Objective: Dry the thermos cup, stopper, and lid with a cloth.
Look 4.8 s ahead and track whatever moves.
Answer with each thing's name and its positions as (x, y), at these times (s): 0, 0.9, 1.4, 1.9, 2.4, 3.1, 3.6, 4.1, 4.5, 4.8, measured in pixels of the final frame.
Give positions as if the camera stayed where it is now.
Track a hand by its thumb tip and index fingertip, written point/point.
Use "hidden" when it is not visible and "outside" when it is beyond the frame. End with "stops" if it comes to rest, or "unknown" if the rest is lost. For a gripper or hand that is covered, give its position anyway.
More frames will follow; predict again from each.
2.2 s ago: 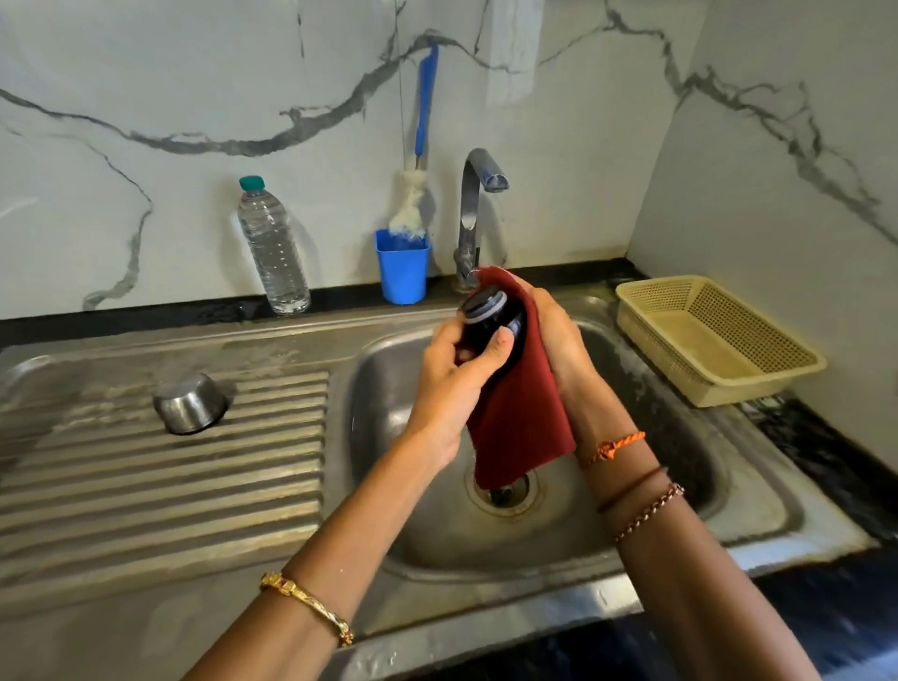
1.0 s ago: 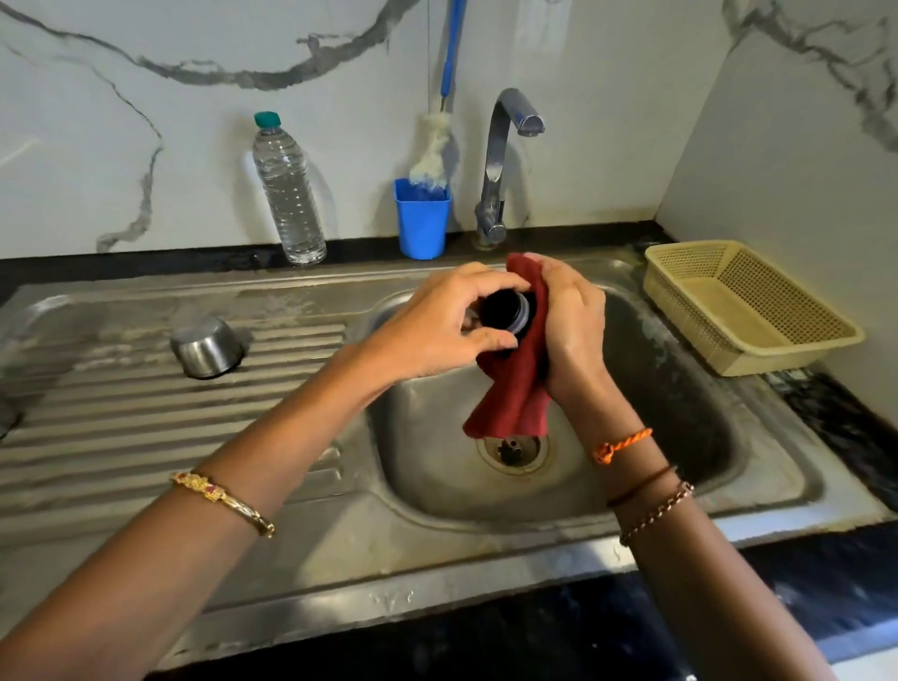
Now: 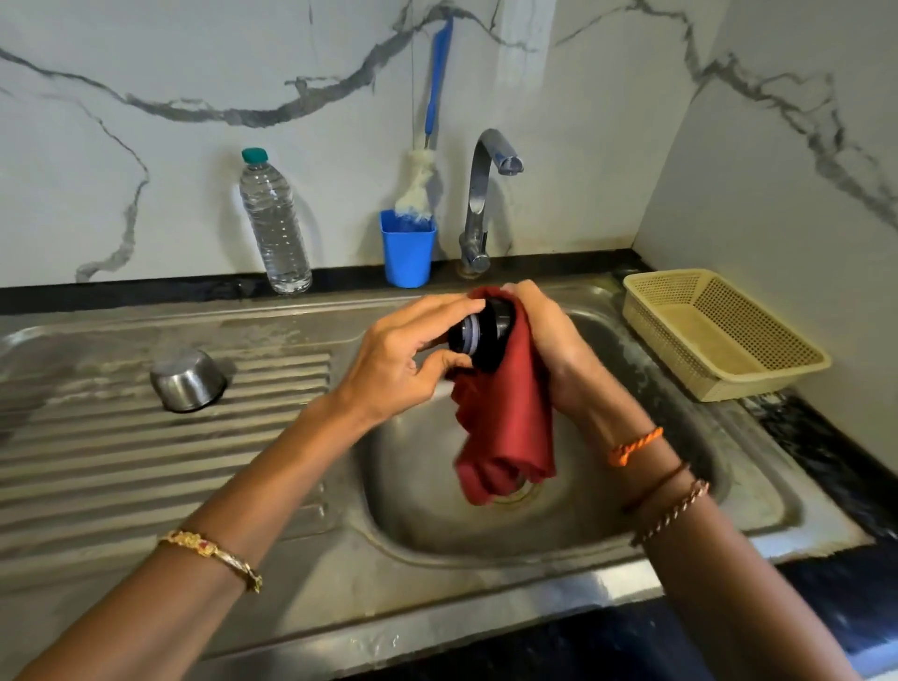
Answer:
black thermos stopper: (483, 334) (423, 347) (99, 393) (66, 434) (59, 437) stops
red cloth: (505, 407) (441, 416) (229, 469) (168, 471) (248, 433) (383, 413) (498, 401) (493, 321) (488, 385) (480, 359)
steel thermos lid: (187, 381) (187, 381) (187, 381) (187, 381) (195, 376) (313, 366) (452, 346) (464, 327) (470, 314) (469, 293)
left hand: (475, 343)/(472, 287) (417, 369)/(417, 356) (119, 397)/(84, 359) (81, 428)/(52, 413) (212, 402)/(167, 356) (323, 386)/(297, 332) (475, 322)/(444, 317) (472, 309)/(491, 299) (472, 289)/(492, 292) (484, 288)/(495, 275)
right hand: (503, 284)/(474, 303) (450, 354)/(449, 312) (184, 397)/(186, 423) (103, 406)/(155, 418) (250, 354)/(227, 367) (384, 327)/(385, 339) (522, 323)/(508, 328) (457, 360)/(491, 288) (448, 351)/(475, 267) (452, 318)/(486, 243)

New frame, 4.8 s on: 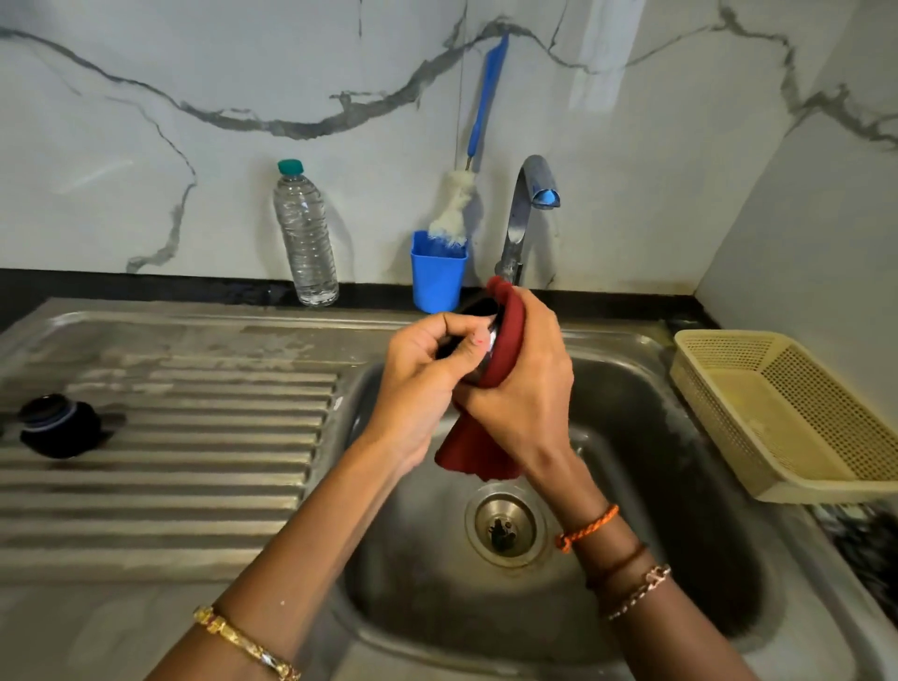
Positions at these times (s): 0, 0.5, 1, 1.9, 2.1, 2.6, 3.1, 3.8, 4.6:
red cloth: (480, 414) (491, 437) (496, 434) (486, 432) (482, 435) (476, 422) (488, 451) (502, 450) (497, 441)
steel thermos lid: (477, 337) (475, 349) (465, 361) (474, 360) (469, 371) (479, 364) (505, 372) (505, 343) (515, 355)
left hand: (490, 336)/(502, 325) (483, 367)/(510, 335) (462, 354)/(476, 329) (460, 322)/(479, 322) (462, 341)/(471, 337) (459, 342)/(473, 335) (488, 376)/(471, 331) (468, 367)/(483, 338) (491, 373)/(496, 357)
right hand: (455, 363)/(503, 284) (451, 408)/(489, 299) (457, 423)/(440, 318) (516, 340)/(500, 298) (500, 356)/(472, 321) (495, 311)/(467, 303) (515, 322)/(491, 302) (525, 298)/(500, 282) (554, 339)/(520, 334)

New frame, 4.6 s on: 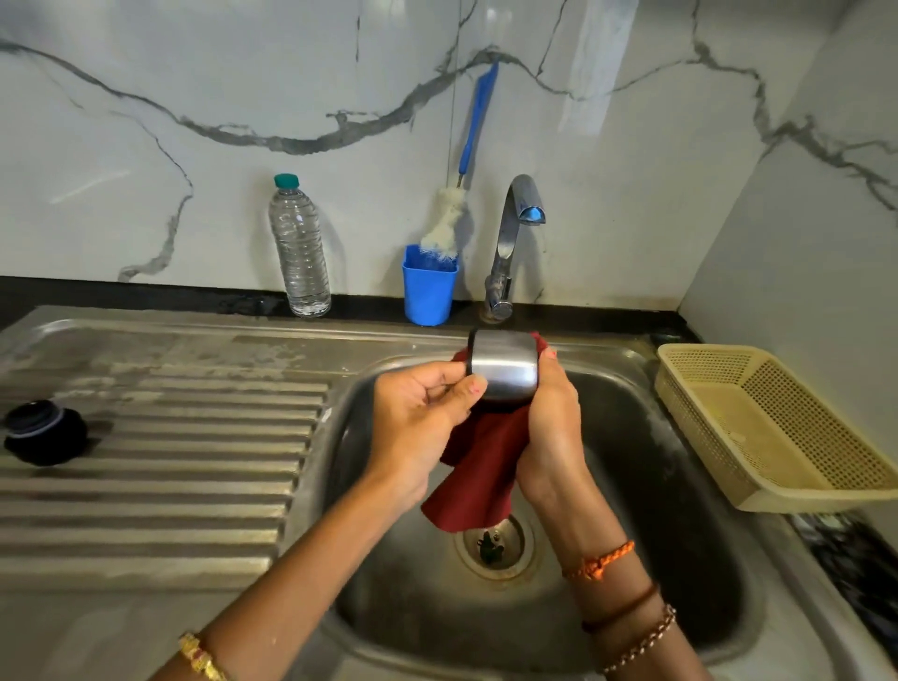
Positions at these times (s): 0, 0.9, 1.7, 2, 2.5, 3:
red cloth: (484, 449) (499, 500) (512, 491) (494, 473) (485, 486) (362, 502)
steel thermos lid: (502, 365) (546, 370) (518, 354) (503, 361) (496, 377) (171, 433)
left hand: (477, 382)/(483, 366) (546, 374)/(528, 355) (475, 346)/(500, 329) (461, 354)/(468, 350) (548, 471)/(502, 320) (216, 447)/(165, 401)
right hand: (540, 350)/(507, 345) (579, 410)/(613, 367) (540, 334)/(491, 338) (552, 321)/(502, 328) (577, 336)/(533, 369) (395, 387)/(369, 412)

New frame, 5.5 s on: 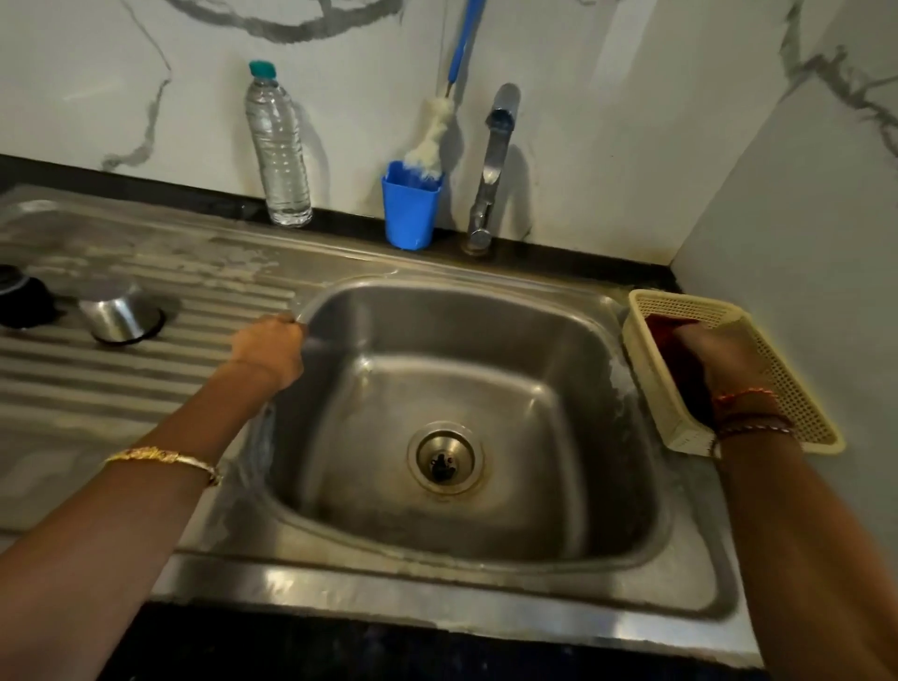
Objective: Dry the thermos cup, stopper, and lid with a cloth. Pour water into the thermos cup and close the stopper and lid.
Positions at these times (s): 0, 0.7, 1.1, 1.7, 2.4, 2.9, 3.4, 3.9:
left hand: (297, 355)/(297, 328) (243, 367)/(277, 359) outside outside outside outside (52, 309)/(10, 275) (288, 307)/(251, 258)
right hand: (667, 324)/(701, 333) (334, 237)/(325, 207) (78, 200)/(62, 176) outside outside/(10, 233) outside/(28, 227) (238, 211)/(256, 206) (270, 169)/(309, 160)

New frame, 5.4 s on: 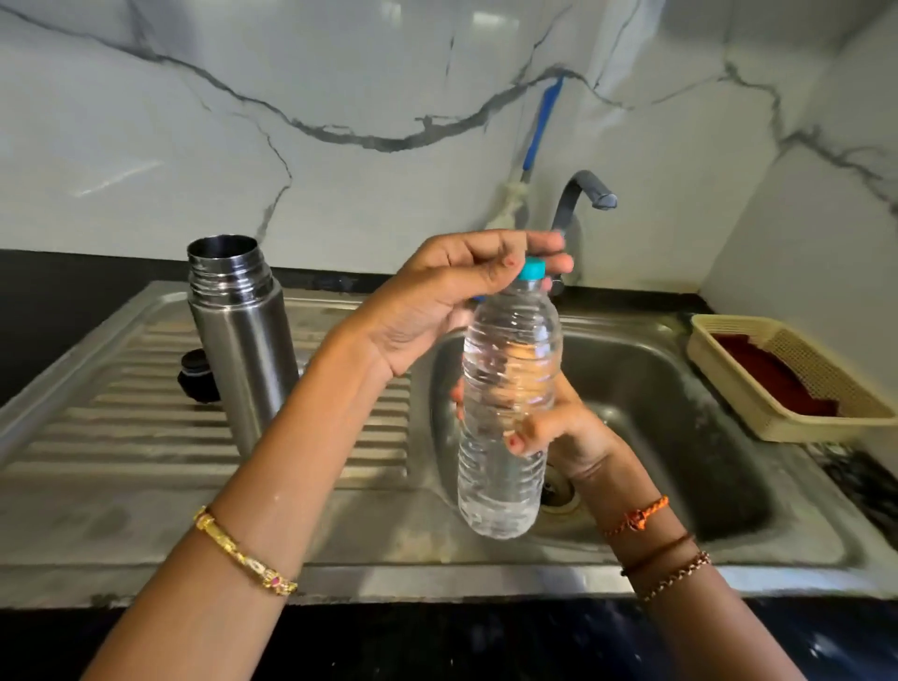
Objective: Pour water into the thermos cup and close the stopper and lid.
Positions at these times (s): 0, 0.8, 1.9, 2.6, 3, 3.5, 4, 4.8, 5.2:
steel thermos body: (246, 344) (246, 344) (246, 344) (246, 344) (246, 344) (240, 359) (218, 359) (217, 356) (235, 356)
clear plastic water bottle: (508, 404) (472, 365) (429, 314) (373, 346) (366, 274) (400, 267) (407, 258) (413, 244) (424, 234)
teal bottle cap: (532, 268) (490, 235) (109, 296) (79, 507) stops
left hand: (533, 259)/(562, 246) (519, 201)/(531, 208) (230, 291)/(222, 285) (149, 440)/(146, 411) (232, 302)/(210, 235) (258, 314)/(224, 264) (232, 317)/(230, 271) (224, 314)/(235, 272) (253, 312)/(235, 273)
right hand: (516, 452)/(459, 386) (425, 402)/(449, 341) (374, 349)/(410, 286) (327, 373)/(359, 315) (333, 309)/(359, 219) (385, 292)/(374, 205) (397, 277)/(376, 192) (403, 262)/(365, 163) (410, 253)/(372, 157)

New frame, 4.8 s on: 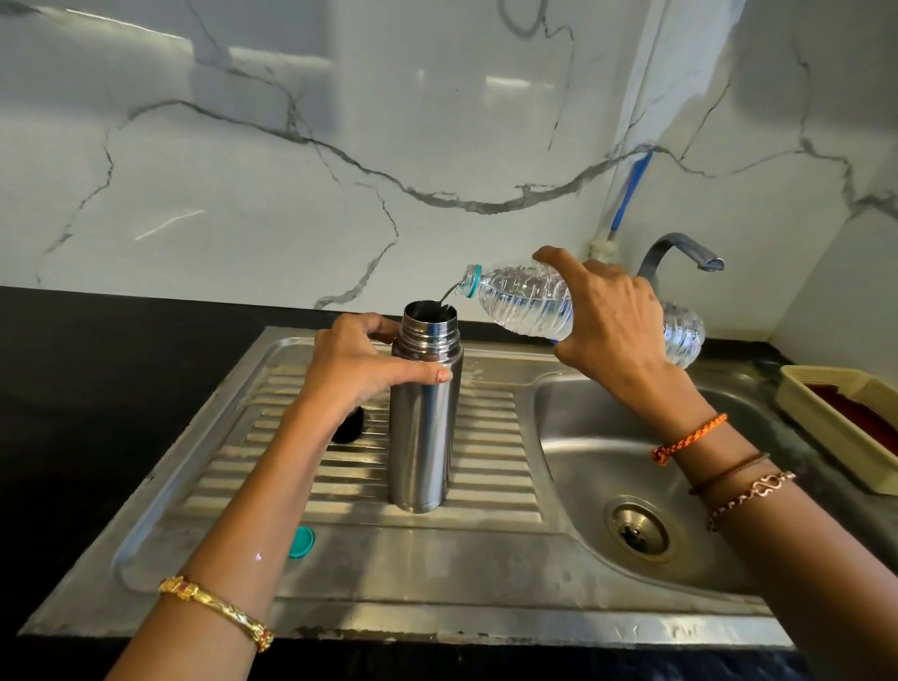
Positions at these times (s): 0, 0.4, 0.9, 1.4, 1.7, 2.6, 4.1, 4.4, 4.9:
clear plastic water bottle: (582, 310) (592, 301) (591, 293) (597, 290) (602, 290) (596, 281) (614, 270) (615, 262) (610, 257)
right hand: (570, 325)/(543, 242) (576, 317)/(549, 238) (584, 305)/(545, 224) (587, 304)/(547, 221) (591, 300)/(548, 218) (589, 290)/(542, 212) (606, 276)/(554, 205) (612, 266)/(556, 199) (610, 257)/(548, 195)

